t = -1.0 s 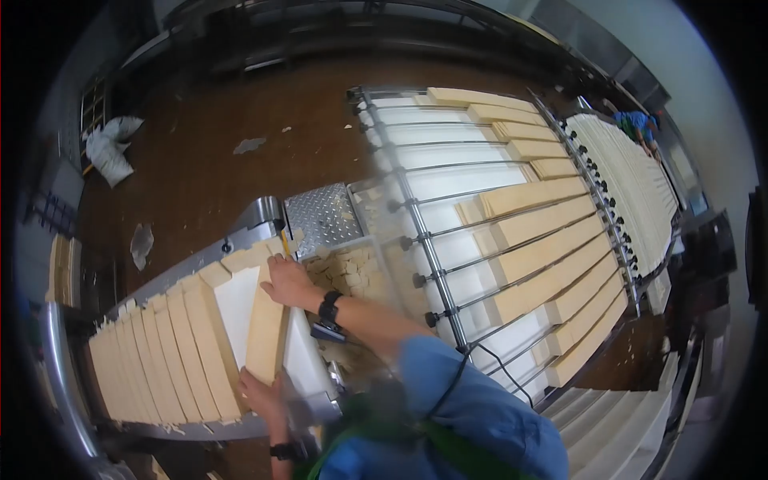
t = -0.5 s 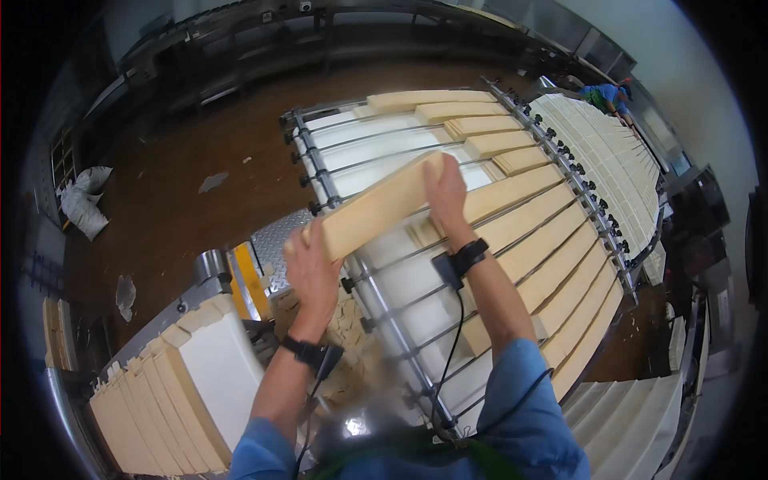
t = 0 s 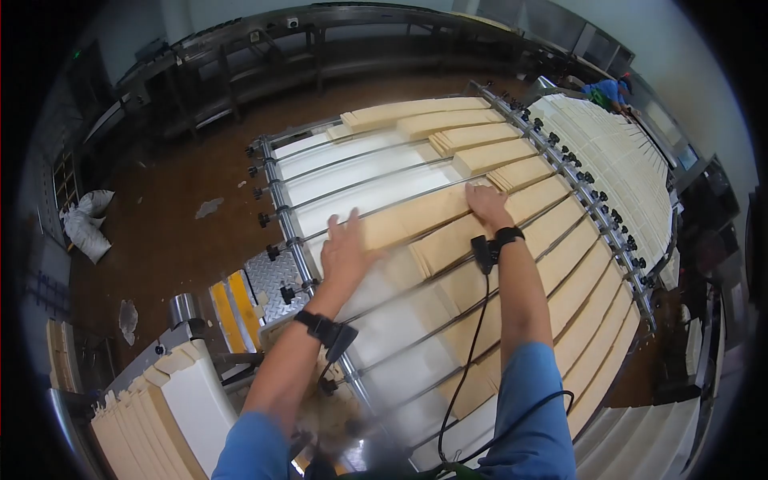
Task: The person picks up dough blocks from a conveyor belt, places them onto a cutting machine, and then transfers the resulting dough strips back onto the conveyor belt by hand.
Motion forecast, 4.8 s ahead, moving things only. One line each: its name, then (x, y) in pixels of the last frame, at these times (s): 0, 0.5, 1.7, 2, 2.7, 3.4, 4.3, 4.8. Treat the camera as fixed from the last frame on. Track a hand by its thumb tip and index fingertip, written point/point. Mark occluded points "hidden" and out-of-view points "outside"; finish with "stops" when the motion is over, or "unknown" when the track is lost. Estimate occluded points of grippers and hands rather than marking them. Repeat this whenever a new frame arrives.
long beige dough block: (416, 216) (421, 217) (436, 207) (439, 207) (463, 197) (486, 186) stops
long beige dough block: (168, 432) (168, 432) (168, 432) (168, 432) (168, 432) (195, 435) (318, 206) (389, 190)
left hand: (379, 254)/(356, 213) (371, 231)/(356, 208) (395, 219)/(390, 224) (392, 225)/(385, 224) outside outside/(189, 475) (281, 253)/(260, 215) (360, 208)/(329, 173)
right hand: (464, 185)/(471, 196) (489, 184)/(498, 185) (488, 178)/(508, 169) (482, 168)/(498, 160) (151, 404)/(144, 389) (179, 390)/(184, 371) (375, 162)/(390, 151) (415, 175)/(423, 148)

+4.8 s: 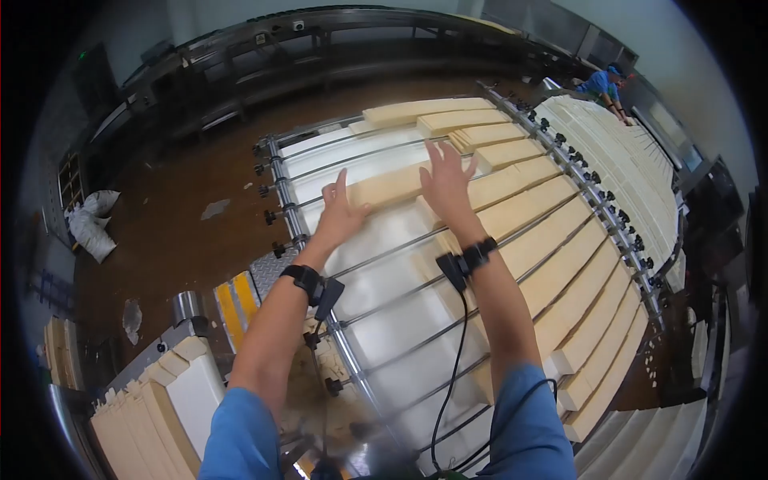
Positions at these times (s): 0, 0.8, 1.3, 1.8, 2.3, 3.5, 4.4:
long beige dough block: (398, 186) (414, 180) hidden hidden hidden hidden hidden
long beige dough block: (168, 428) (168, 428) (168, 428) (181, 443) (203, 432) (537, 407) hidden
left hand: (368, 205)/(337, 170) (339, 201)/(338, 210) outside outside outside/(182, 466) (464, 460)/(459, 426) outside
right hand: (425, 172)/(432, 144) (471, 327)/(460, 286) (162, 434)/(144, 414) (148, 404)/(149, 389) (182, 401)/(189, 385) (471, 451)/(497, 424) (133, 413)/(124, 397)

